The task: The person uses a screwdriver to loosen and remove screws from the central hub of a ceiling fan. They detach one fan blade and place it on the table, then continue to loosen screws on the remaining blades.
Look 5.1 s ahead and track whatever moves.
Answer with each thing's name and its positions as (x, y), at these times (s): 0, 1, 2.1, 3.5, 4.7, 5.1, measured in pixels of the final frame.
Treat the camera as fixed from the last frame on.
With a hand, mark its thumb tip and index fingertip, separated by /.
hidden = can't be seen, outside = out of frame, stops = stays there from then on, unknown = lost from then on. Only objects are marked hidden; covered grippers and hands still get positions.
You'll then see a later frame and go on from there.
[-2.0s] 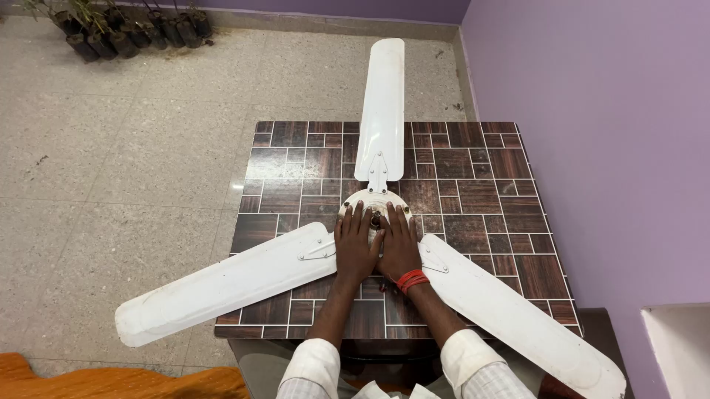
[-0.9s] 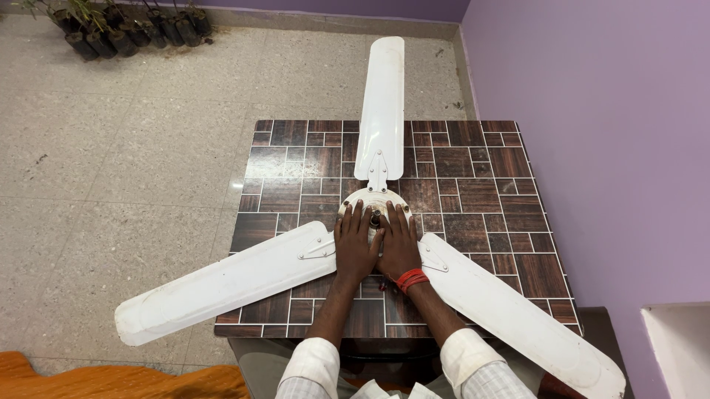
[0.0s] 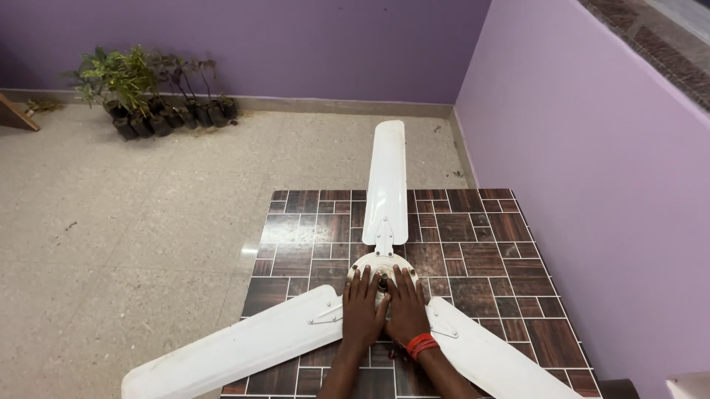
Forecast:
small screwdriver with red cap: (392, 354) hidden (427, 363) (417, 312) (397, 304) (400, 302)
left hand: (388, 296)/(377, 272) (389, 299)/(375, 272) (392, 344)/(382, 311) (397, 337)/(362, 305) stops
right hand: (384, 309)/(389, 277) (395, 364)/(394, 351) (424, 369)/(425, 360) (410, 316)/(413, 305) (395, 309)/(400, 294) (399, 308)/(401, 295)

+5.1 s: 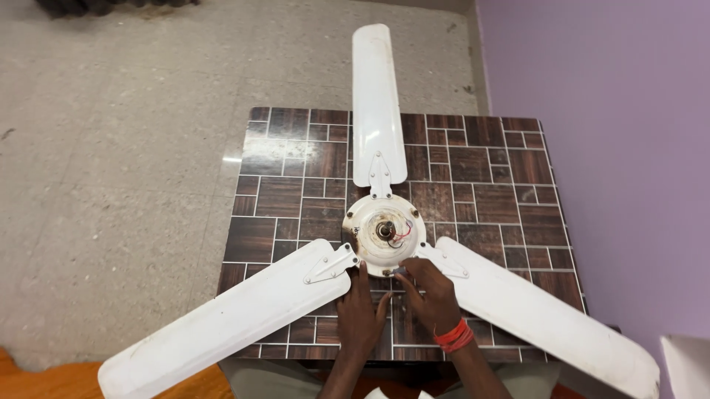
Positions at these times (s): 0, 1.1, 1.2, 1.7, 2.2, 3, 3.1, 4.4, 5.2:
left hand: (390, 295)/(360, 263) (375, 314)/(357, 284) (373, 322)/(362, 294) (391, 281)/(395, 270) (388, 280)/(389, 266) (400, 282)/(395, 260) (399, 281)/(397, 259) (396, 281)/(402, 259) (388, 288)/(405, 255)
right hand: (398, 277)/(402, 264) (398, 277)/(404, 256) (396, 280)/(401, 260) (391, 287)/(395, 271) (379, 305)/(384, 294) (380, 304)/(382, 302) stops

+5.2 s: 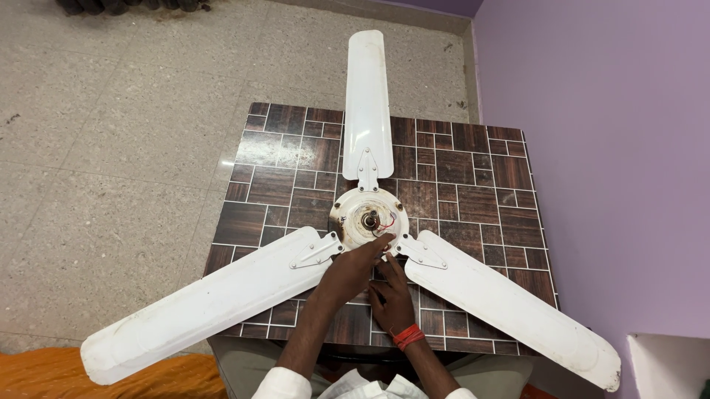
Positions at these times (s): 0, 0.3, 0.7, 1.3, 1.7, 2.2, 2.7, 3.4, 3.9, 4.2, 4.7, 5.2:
small screwdriver with red cap: (385, 247) (380, 248) (379, 250) (371, 253) (379, 244) (371, 261) (372, 259) hidden hidden hidden (369, 260) (337, 235)
left hand: (374, 268)/(390, 236) (378, 263)/(388, 234) (383, 257)/(384, 235) (379, 262)/(375, 238) (375, 257)/(385, 236) (372, 262)/(374, 239) (375, 262)/(374, 240) (381, 262)/(383, 242) (378, 261)/(387, 242) (377, 262)/(381, 241) (386, 270)/(377, 235) (348, 238)/(337, 215)

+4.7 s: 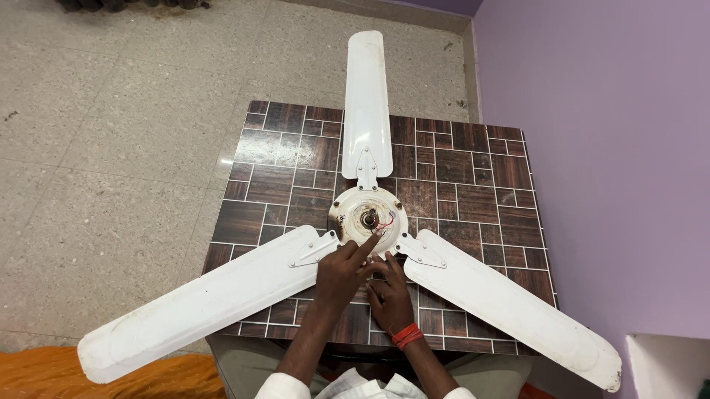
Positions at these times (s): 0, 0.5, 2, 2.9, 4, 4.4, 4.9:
small screwdriver with red cap: (368, 259) (336, 235) (329, 301) (340, 272) (417, 241) (413, 245) (406, 244)
left hand: (385, 269)/(376, 234) (347, 238)/(336, 215) (335, 303)/(334, 298) (340, 277)/(341, 268) (385, 284)/(391, 253) (392, 284)/(387, 249) (395, 278)/(389, 248)
right hand: (367, 288)/(366, 283) (367, 287)/(368, 288) (367, 288)/(368, 287) (368, 291)/(370, 285) (411, 246)/(426, 226) (401, 249)/(414, 233) (403, 246)/(407, 229)

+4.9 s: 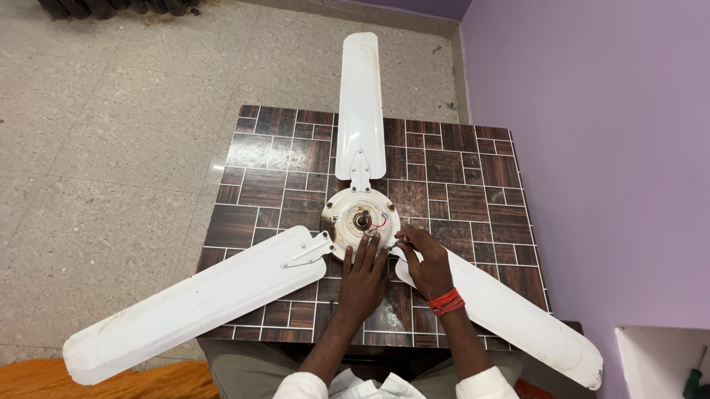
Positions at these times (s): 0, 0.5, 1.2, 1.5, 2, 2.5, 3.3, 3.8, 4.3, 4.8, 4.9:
right hand: (398, 244)/(402, 226) (399, 243)/(405, 231) (403, 247)/(411, 233) (400, 248)/(400, 236) (399, 245)/(406, 233) (401, 244)/(408, 236) (399, 247)/(408, 238) (400, 242)/(407, 237) (396, 246)/(400, 236) (401, 248)/(408, 236) (401, 246)/(409, 239)

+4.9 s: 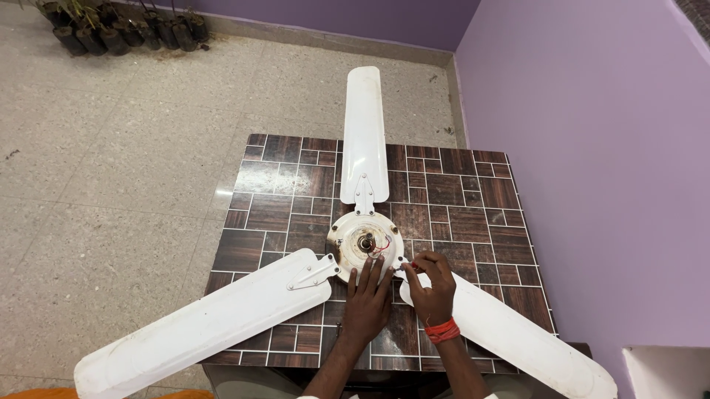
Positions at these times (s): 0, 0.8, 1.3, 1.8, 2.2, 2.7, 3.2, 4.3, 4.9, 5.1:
left hand: (390, 294)/(391, 266) (390, 294)/(390, 266) (390, 293)/(391, 266) (389, 293)/(390, 265) (389, 292)/(390, 265) (390, 293)/(391, 266) (383, 291)/(371, 258) stops

